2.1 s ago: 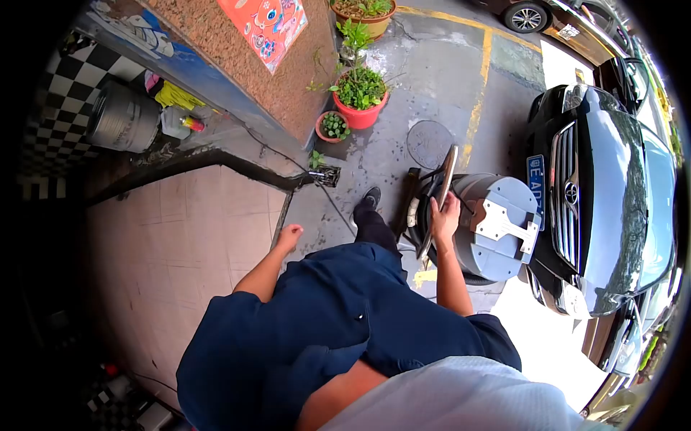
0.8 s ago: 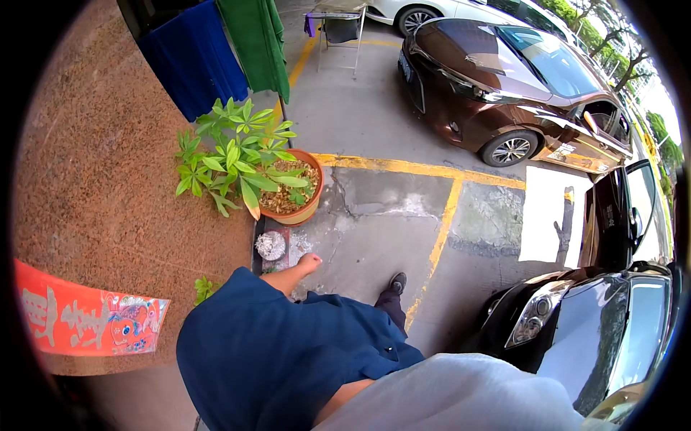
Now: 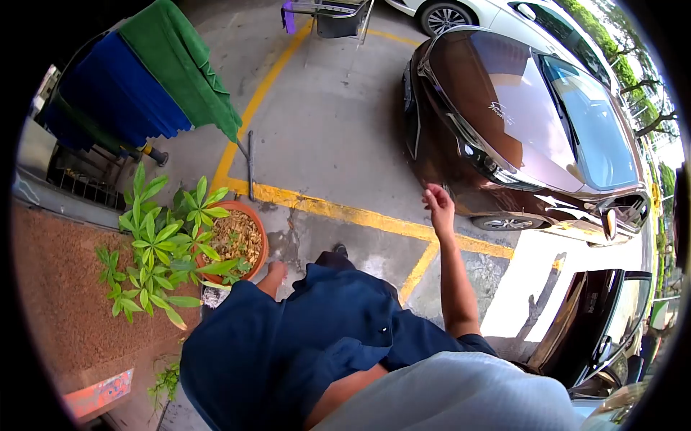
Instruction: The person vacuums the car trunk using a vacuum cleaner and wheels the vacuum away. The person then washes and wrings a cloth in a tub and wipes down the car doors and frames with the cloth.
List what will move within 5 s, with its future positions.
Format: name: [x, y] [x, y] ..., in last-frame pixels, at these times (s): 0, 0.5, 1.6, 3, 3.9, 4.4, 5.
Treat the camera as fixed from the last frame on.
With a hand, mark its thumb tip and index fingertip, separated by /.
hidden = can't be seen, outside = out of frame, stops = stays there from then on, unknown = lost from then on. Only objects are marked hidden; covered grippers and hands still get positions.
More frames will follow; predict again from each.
left hand: [286, 263]/[285, 262] [309, 143]/[309, 145] [345, 43]/[346, 43] [395, 30]/[396, 32] [406, 39]/[406, 42] [412, 61]/[412, 61] [421, 137]/[420, 137]
right hand: [428, 192]/[427, 187] [498, 4]/outside outside outside outside [338, 22]/[334, 25] [323, 116]/[320, 120]

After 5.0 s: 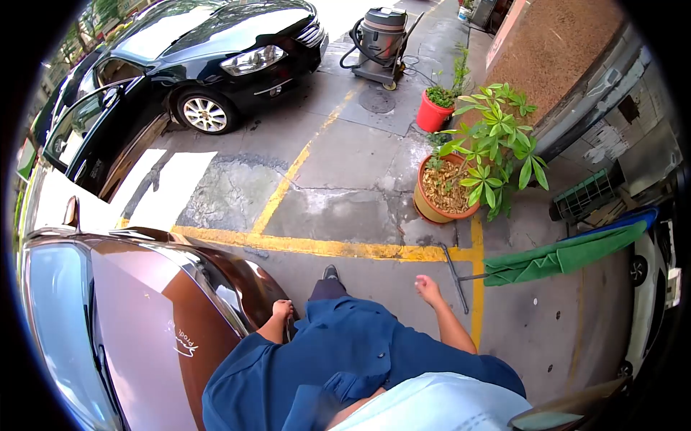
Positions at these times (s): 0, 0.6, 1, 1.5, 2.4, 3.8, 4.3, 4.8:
left hand: [291, 300]/[291, 302] [304, 160]/[303, 161] [337, 83]/[337, 85] [398, 27]/[397, 27] [455, 23]/[452, 23] [510, 37]/[510, 37] [522, 42]/[521, 43] [532, 47]/[531, 48]
right hand: [415, 284]/[416, 279] [413, 190]/[412, 192] [409, 62]/[409, 63] [425, 50]/[426, 51] [479, 36]/[480, 37] [533, 62]/[533, 62] [546, 61]/[546, 61] [550, 68]/[551, 68]

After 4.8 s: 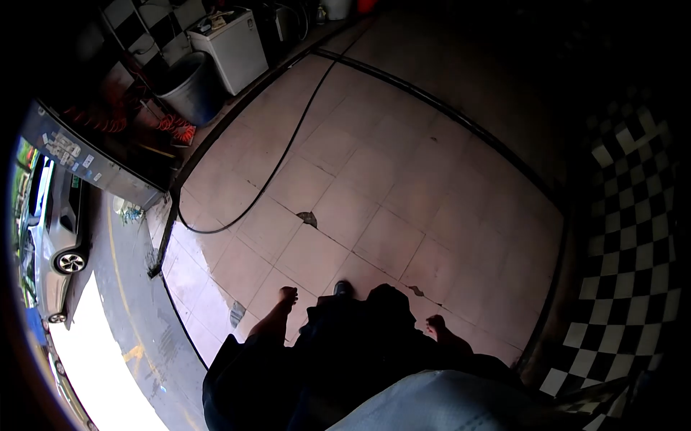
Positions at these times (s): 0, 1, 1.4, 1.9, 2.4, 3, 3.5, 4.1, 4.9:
pink cloth: hidden hidden hidden hidden hidden hidden hidden [365, 7] outside
left hand: [296, 290]/[296, 291] [328, 91]/[329, 94] [341, 37]/[341, 38] [351, 29]/[351, 29] outside outside outside outside outside
right hand: [423, 320]/[425, 324] [407, 77]/[407, 79] [424, 76]/[423, 78] outside [419, 15]/[419, 14] outside [369, 1]/[369, 2] [364, 7]/[365, 9] outside

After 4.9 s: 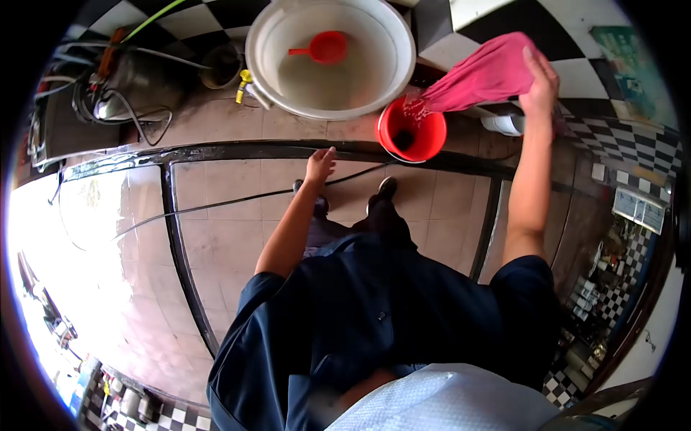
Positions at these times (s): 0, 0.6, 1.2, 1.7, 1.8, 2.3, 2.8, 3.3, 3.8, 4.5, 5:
pink cloth: [484, 73] [98, 19] [57, 215] [80, 315] [96, 317] [87, 323] [34, 248] hidden hidden hidden [44, 115]
left hand: [333, 148]/[334, 152] [139, 89]/[180, 64] [42, 253]/[40, 243] [76, 320]/[75, 319] [88, 332]/[89, 328] [81, 335]/[82, 330] [31, 254]/[32, 249] unknown

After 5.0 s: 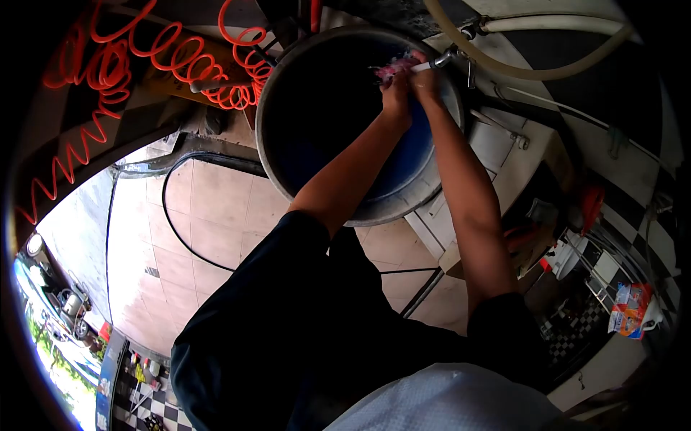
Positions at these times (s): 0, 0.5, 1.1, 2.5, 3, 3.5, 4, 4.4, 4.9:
pink cloth: [397, 69] [417, 85] [421, 87] [389, 62] [384, 69] [390, 75] [394, 78] [397, 95] [430, 85]
left hand: [395, 69]/[407, 71] [393, 65]/[403, 65] [398, 54]/[397, 53] [395, 61]/[404, 63] [388, 61]/[394, 64] [384, 53]/[394, 57] [389, 60]/[399, 60] [408, 73]/[405, 67] [419, 81]/[416, 67]
right hand: [401, 65]/[408, 53] [437, 102]/[457, 83] [449, 95]/[459, 82] [397, 52]/[403, 57] [382, 62]/[394, 61] [400, 53]/[406, 57] [394, 58]/[403, 61] [411, 81]/[418, 78] [457, 87]/[463, 79]

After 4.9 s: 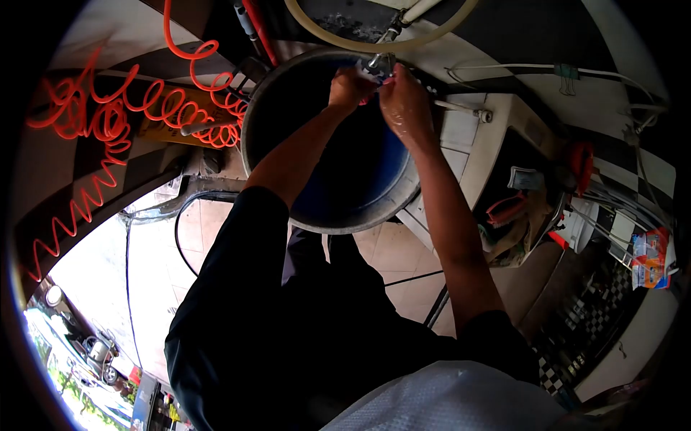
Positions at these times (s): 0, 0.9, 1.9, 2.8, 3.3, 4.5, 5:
pink cloth: [373, 86] [389, 157] [361, 149] [382, 225] [368, 171] [379, 236] hidden
left hand: [368, 86]/[363, 75] [364, 132]/[367, 132] [363, 156]/[353, 151] [402, 157]/[423, 160] [398, 149]/[398, 146] [336, 178]/[359, 140] unknown
right hand: [385, 79]/[392, 71] [418, 136]/[418, 119] [412, 141]/[385, 126] [366, 251]/[375, 259] [358, 201]/[360, 199] [405, 251]/[436, 232] unknown

